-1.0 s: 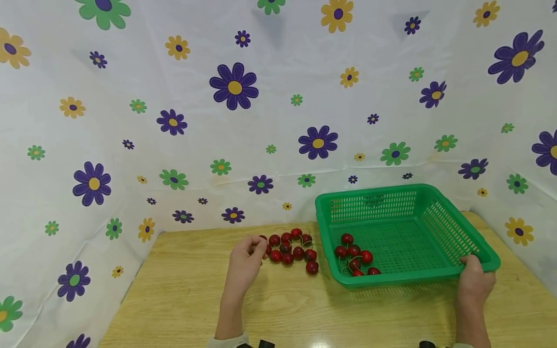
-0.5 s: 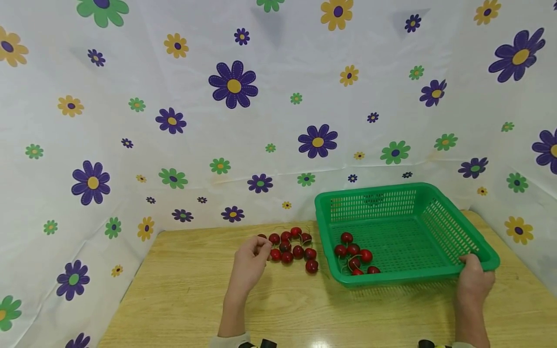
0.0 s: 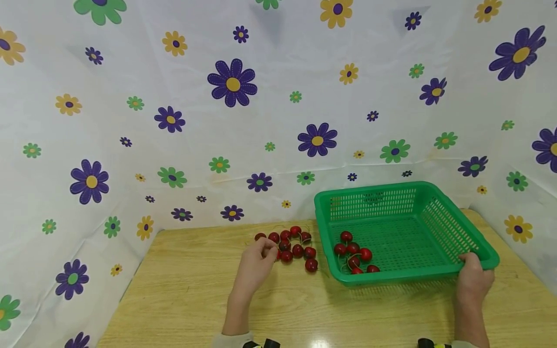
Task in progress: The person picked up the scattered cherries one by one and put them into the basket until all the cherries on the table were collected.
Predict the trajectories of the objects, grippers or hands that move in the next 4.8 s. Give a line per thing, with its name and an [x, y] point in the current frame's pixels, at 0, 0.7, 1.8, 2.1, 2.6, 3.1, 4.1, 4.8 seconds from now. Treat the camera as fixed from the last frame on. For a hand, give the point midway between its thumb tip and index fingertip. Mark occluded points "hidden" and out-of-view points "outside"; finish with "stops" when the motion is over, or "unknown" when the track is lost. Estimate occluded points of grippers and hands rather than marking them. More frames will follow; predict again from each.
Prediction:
red cherry with stem: [311, 265] [311, 265] [311, 262] [311, 263] [307, 263] [298, 264] [304, 260] [291, 264]
left hand: [269, 244] [290, 262] [312, 269] [312, 274] [311, 275] [300, 273] [292, 261] [279, 250]

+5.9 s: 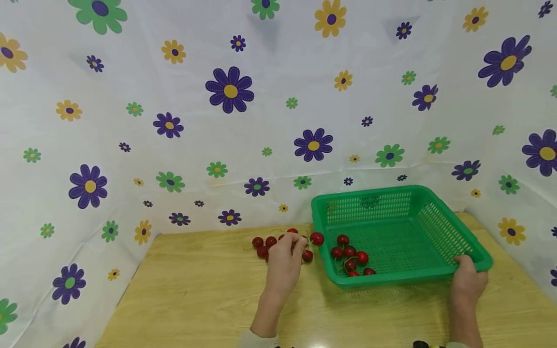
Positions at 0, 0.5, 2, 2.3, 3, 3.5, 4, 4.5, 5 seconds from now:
red cherry with stem: [317, 239] hidden [353, 247] stops
left hand: [296, 238] [324, 234] [337, 239] [331, 239] [281, 248] [252, 244] [259, 247] [263, 249] [264, 250]

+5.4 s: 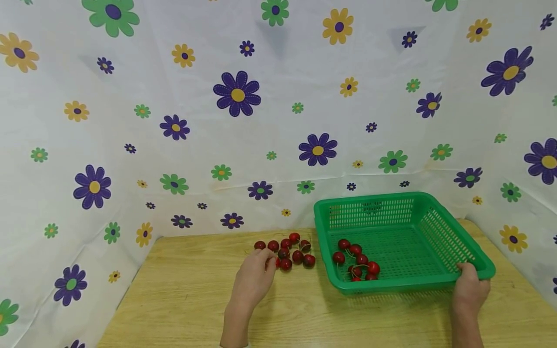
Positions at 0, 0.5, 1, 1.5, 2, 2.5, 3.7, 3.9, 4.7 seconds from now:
left hand: [268, 254] [260, 249] [259, 249] [268, 250] [251, 242] [249, 250] [255, 257] stops

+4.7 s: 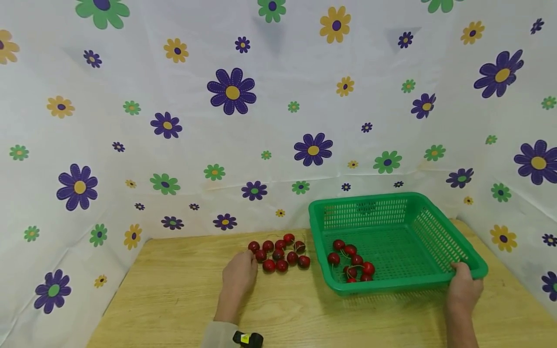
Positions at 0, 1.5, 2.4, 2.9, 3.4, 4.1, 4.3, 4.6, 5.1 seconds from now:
red cherry with stem: [253, 247] [269, 248] [333, 228] hidden hidden [333, 250] stops
left hand: [248, 258] [268, 244] [324, 226] [329, 254] [330, 248] [315, 240] [293, 240] [257, 233] [245, 232]

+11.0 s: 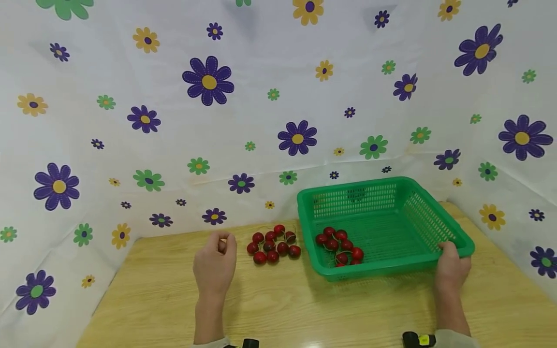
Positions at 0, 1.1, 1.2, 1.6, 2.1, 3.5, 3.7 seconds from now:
left hand: [226, 234] [239, 238] [238, 239] [241, 243] [247, 249] stops

